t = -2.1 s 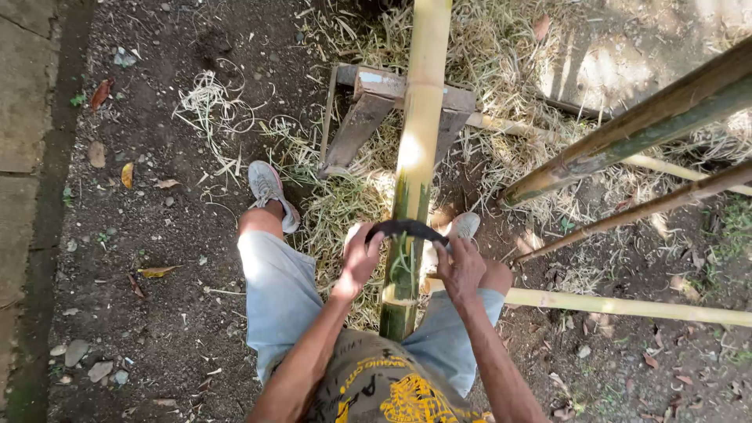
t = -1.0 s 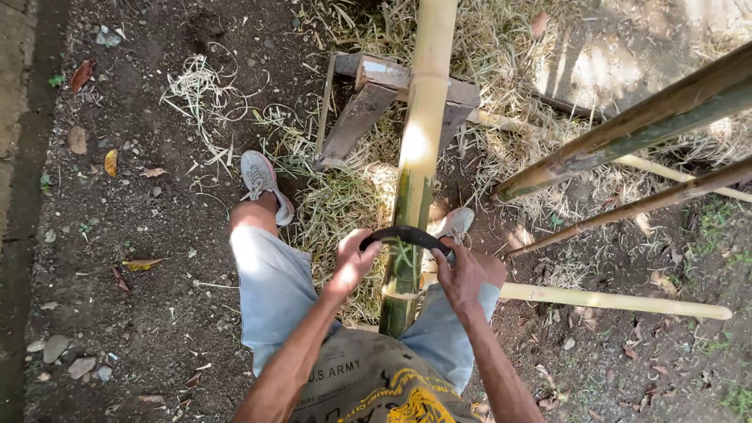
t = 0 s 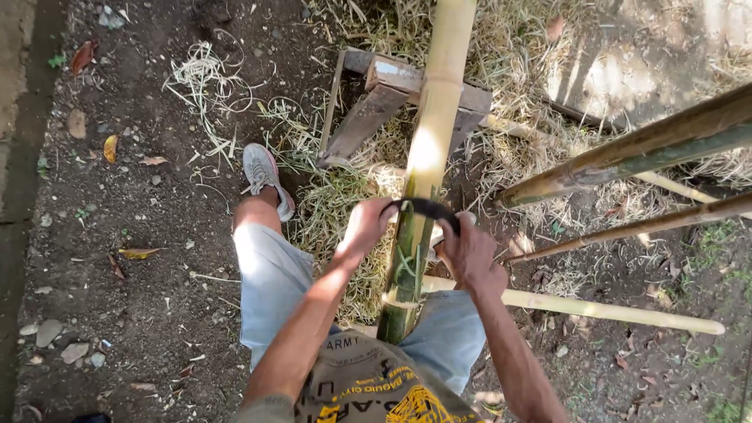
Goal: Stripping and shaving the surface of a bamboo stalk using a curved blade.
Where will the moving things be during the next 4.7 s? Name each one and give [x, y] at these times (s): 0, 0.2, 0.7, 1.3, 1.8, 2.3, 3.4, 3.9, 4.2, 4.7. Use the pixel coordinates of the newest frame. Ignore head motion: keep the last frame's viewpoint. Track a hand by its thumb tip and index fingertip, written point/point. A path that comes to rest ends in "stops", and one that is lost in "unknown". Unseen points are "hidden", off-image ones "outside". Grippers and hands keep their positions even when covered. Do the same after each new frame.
curved dark blade: [424, 207] [416, 237] [433, 150] [419, 237] [431, 139] [432, 102] [426, 227] [444, 186] [438, 199] [440, 165]
left hand: [391, 206]/[393, 209] [383, 242]/[384, 237] [404, 153]/[401, 155] [384, 247]/[378, 248] [401, 148]/[399, 149] [404, 115]/[400, 105] [391, 232]/[388, 230] [415, 260]/[427, 243] [429, 264]/[397, 252] [410, 166]/[404, 151]
right hand: [443, 222]/[456, 233] [432, 250]/[449, 252] [451, 160]/[469, 168] [433, 248]/[451, 249] [446, 149]/[468, 157] [448, 112]/[472, 121] [442, 235]/[459, 237] [469, 200]/[481, 212] [460, 213]/[468, 221] [456, 179]/[462, 186]

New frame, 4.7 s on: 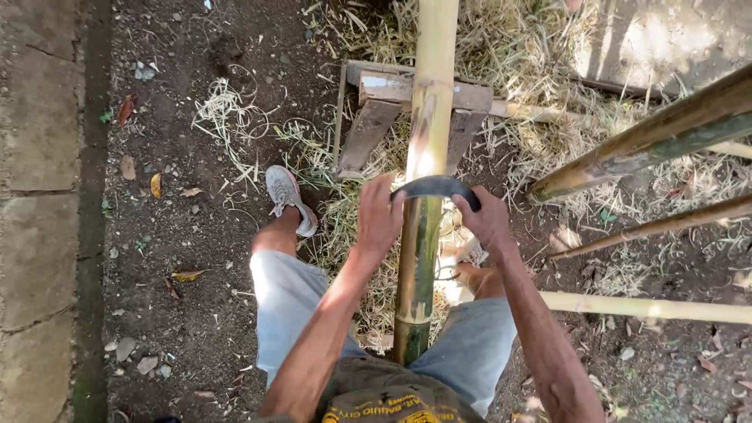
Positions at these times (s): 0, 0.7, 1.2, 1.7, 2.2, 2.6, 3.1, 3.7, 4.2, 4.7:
curved dark blade: [435, 184] [439, 136] [435, 166] [426, 227] [434, 227] [437, 161] [427, 249] [437, 172] [434, 206] [429, 256]
left hand: [400, 191]/[393, 176] [409, 140]/[406, 137] [404, 168]/[401, 165] [394, 231]/[393, 226] [404, 239]/[403, 241] [408, 170]/[406, 164] [395, 259]/[392, 260] [408, 176]/[404, 180] [409, 210]/[410, 212] [401, 266]/[400, 264]
right hand: [456, 196]/[465, 201] [454, 150]/[470, 159] [452, 178]/[464, 185] [440, 238]/[456, 245] [444, 236]/[460, 237] [453, 173]/[471, 181] [438, 258]/[459, 261] [442, 181]/[466, 185] [440, 217]/[464, 223] [433, 268]/[454, 264]

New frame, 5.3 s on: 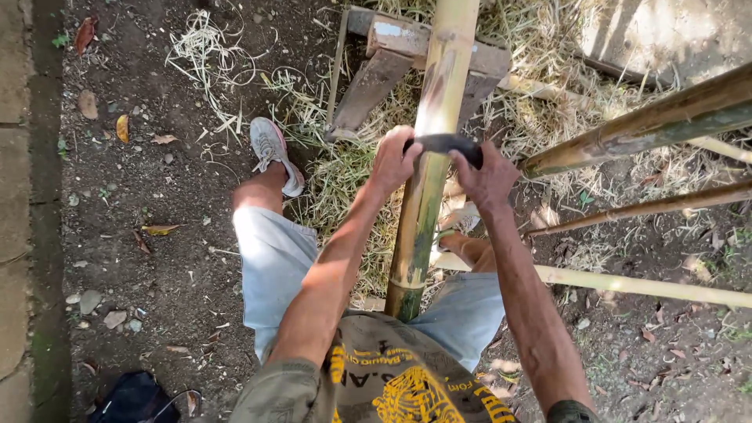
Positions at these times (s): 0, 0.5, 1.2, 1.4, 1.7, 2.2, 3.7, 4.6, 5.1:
curved dark blade: [444, 143] [427, 218] [431, 162] [421, 217] [427, 207] [430, 163] [422, 229] [412, 284] [417, 240]
long thin bamboo strip: hidden hidden hidden hidden hidden hidden [412, 237] [412, 237] [387, 319]
left hand: [418, 148]/[410, 147] [399, 228]/[397, 225] [409, 167]/[405, 170] [396, 224]/[397, 219] [400, 216]/[399, 224] [407, 167]/[403, 170] [397, 237]/[394, 234] [394, 292]/[383, 275] [401, 285]/[408, 290]
right hand: [452, 153]/[473, 160] [432, 228]/[454, 227] [441, 168]/[462, 174] [430, 217]/[449, 221] [431, 219]/[453, 216] [437, 170]/[461, 175] [427, 239]/[453, 239] [417, 291]/[443, 294] [432, 248]/[456, 252]

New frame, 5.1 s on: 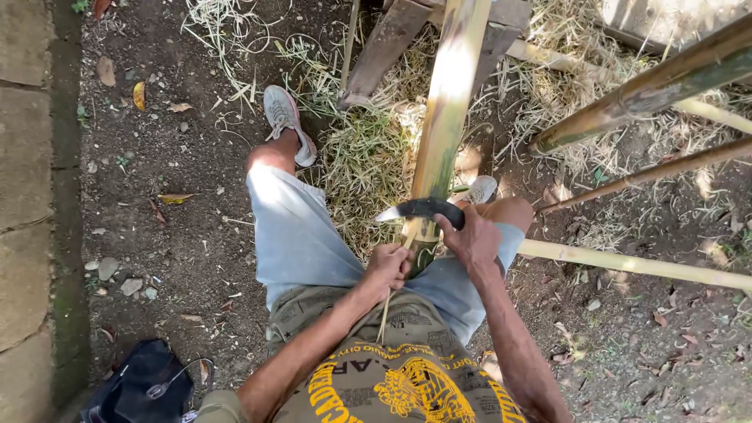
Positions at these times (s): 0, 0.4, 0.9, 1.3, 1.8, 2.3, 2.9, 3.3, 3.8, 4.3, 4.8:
curved dark blade: [423, 208] [426, 208] [448, 126] [444, 121] [426, 198] [430, 159] [430, 122] [422, 165] [413, 234] [417, 207] [416, 203]
long thin bamboo strip: [391, 286] [359, 255] hidden hidden hidden hidden hidden hidden hidden hidden hidden
left hand: [406, 253]/[413, 258] [360, 222]/[371, 225] [420, 133]/[422, 132] [420, 130]/[419, 128] [402, 207]/[397, 203] [405, 168]/[407, 170] [409, 132]/[406, 128] [401, 169]/[400, 170] [389, 246]/[382, 253] [395, 217]/[394, 212] [389, 222]/[389, 225]
right hand: [437, 216]/[462, 221] [438, 217]/[462, 211] [453, 135]/[473, 136] [449, 130]/[476, 132] [433, 206]/[455, 209] [439, 169]/[463, 171] [438, 131]/[465, 132] [432, 176]/[456, 176] [416, 242]/[438, 233] [424, 214]/[450, 212] [426, 208]/[450, 209]

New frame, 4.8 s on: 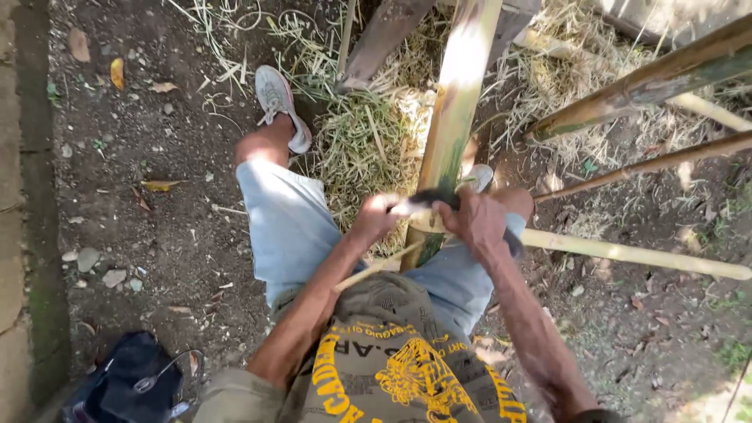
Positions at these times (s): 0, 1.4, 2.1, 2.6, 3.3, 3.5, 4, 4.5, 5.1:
curved dark blade: [425, 199] [495, 107] [461, 78] [471, 80] [466, 84] [456, 129] [443, 182] [430, 224] [465, 98]
left hand: [397, 216]/[396, 219] [438, 110]/[434, 95] [404, 82]/[409, 89] [444, 75]/[437, 76] [439, 86]/[434, 89] [431, 129]/[427, 133] [419, 182]/[416, 179] [403, 228]/[397, 224] [437, 100]/[429, 101]
right hand: [437, 205]/[462, 206] [501, 132]/[512, 150] [472, 91]/[494, 97] [471, 91]/[497, 101] [469, 94]/[495, 110] [465, 133]/[483, 142] [448, 189]/[471, 196] [435, 232]/[460, 232] [475, 111]/[493, 97]

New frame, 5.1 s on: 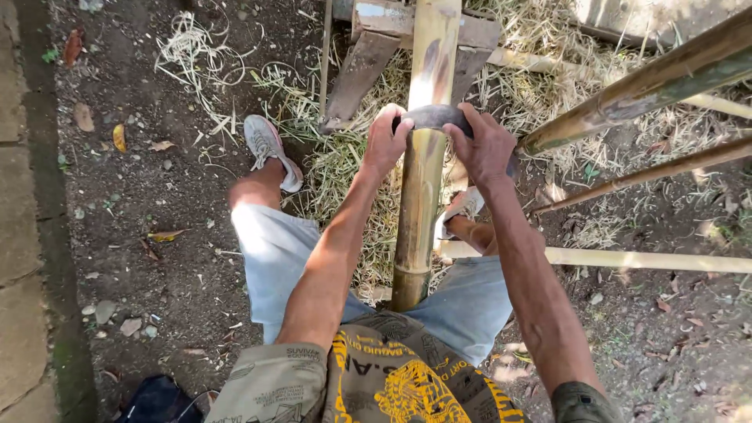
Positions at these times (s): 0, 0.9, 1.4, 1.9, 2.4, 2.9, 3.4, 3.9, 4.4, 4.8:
curved dark blade: [435, 115] [422, 242] [437, 156] [424, 212] [424, 226] [420, 227] [433, 99] [424, 138] [409, 239] [416, 206]
left hand: [408, 120]/[402, 121] [392, 250]/[385, 254] [410, 168]/[407, 170] [397, 220]/[395, 213] [393, 235]/[388, 240] [393, 236]/[390, 233] [406, 108]/[405, 110] [400, 146]/[400, 141] [385, 244]/[387, 243] [390, 217]/[387, 222]
right hand: [445, 128]/[462, 112] [428, 253]/[442, 242] [449, 165]/[465, 163] [438, 220]/[452, 218] [431, 238]/[449, 231] [432, 236]/[452, 230] [441, 107]/[468, 108] [441, 145]/[459, 152] [421, 245]/[440, 244] [446, 217]/[456, 204]

